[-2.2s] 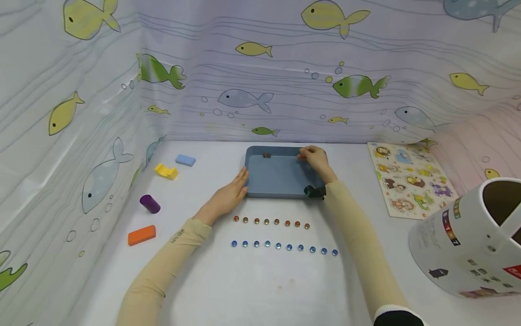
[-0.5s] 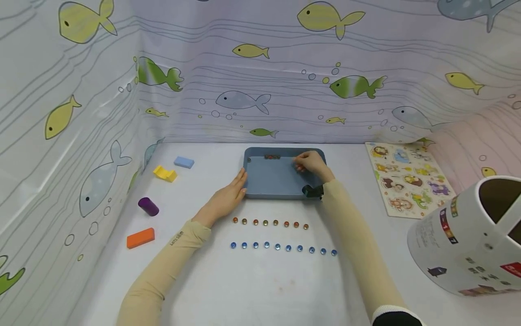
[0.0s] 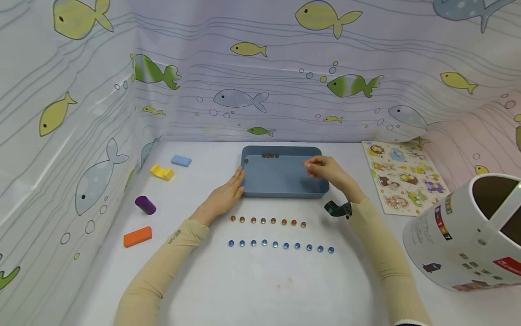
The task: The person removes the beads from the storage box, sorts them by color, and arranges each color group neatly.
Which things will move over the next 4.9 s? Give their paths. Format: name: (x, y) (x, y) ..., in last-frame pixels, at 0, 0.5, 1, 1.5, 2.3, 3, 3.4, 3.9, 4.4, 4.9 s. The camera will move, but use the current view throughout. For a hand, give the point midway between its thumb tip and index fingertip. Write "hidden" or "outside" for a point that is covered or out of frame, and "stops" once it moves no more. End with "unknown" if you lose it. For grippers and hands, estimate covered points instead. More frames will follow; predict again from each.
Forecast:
amber glass bead: (305, 165) (315, 202) (312, 223) stops
amber glass bead: (277, 155) (277, 155) (277, 155) (277, 155) (277, 155) (277, 155) (277, 155) (280, 160) (285, 161) (295, 155)
right hand: (302, 165) (312, 206) (309, 228) (308, 230) (304, 173) (273, 146) (271, 152) (275, 159) (281, 163) (292, 157)

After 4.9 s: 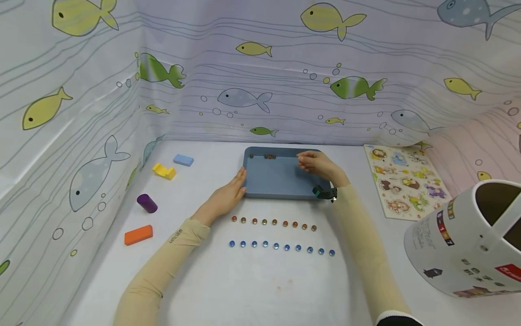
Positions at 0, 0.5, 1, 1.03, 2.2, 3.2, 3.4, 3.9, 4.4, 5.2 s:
amber glass bead: (298, 157) (311, 169) (320, 185) (320, 187) (323, 228) stops
right hand: (294, 158) (309, 171) (317, 188) (317, 190) (317, 231) (301, 166) (290, 157) (272, 151) (267, 153) (279, 164)

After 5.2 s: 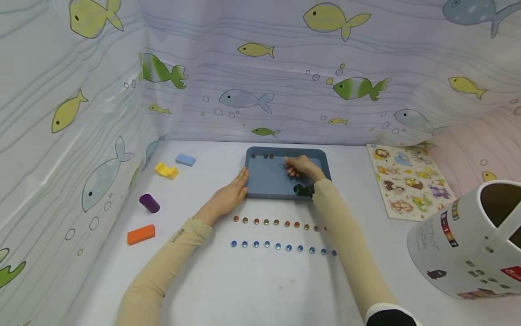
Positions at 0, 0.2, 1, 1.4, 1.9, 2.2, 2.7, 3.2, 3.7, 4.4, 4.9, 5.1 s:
amber glass bead: (286, 159) (296, 154) (327, 171) (334, 194) (335, 223) (334, 227) stops
right hand: (281, 164) (290, 159) (322, 176) (331, 195) (332, 225) (331, 231) (329, 233) (333, 221) (324, 190) (283, 156) (272, 148) (267, 151)

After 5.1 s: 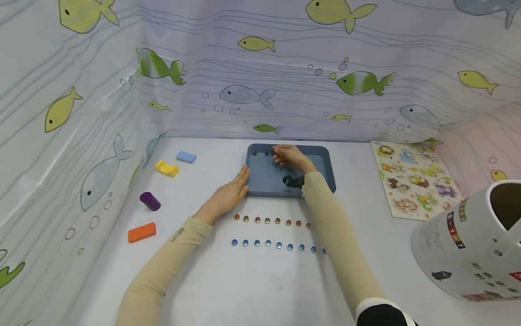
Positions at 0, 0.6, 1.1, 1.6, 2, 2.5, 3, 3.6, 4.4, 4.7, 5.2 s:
amber glass bead: (273, 154) (275, 155) (278, 156) (283, 152) (293, 152) (322, 176) (351, 210) (350, 230) stops
right hand: (269, 148) (269, 156) (272, 157) (280, 149) (291, 150) (318, 175) (346, 209) (345, 230) (347, 216) (335, 186) (282, 153)

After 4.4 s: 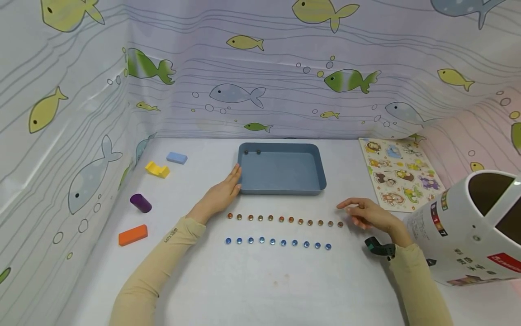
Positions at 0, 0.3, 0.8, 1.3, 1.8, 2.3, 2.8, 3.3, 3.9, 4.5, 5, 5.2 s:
amber glass bead: (258, 152) (258, 152) (258, 152) (258, 152) (257, 152) (262, 157) (269, 142) (298, 159) (356, 195) (360, 211) (352, 222) (353, 223)
right hand: (337, 210) (325, 182) (272, 151) (256, 145) (253, 152) (257, 159) (265, 142) (295, 160) (349, 193) (355, 213) (345, 226) (345, 227)

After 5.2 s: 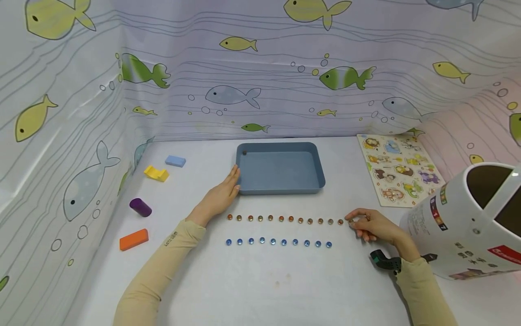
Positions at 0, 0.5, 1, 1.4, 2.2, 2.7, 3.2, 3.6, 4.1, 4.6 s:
amber glass bead: (244, 153) (244, 153) (244, 153) (244, 153) (244, 153) (241, 162) (248, 155) (265, 146) (296, 153) (334, 175)
right hand: (345, 225) (347, 210) (308, 165) (262, 145) (239, 155) (236, 164) (243, 155) (261, 145) (292, 153) (331, 176)

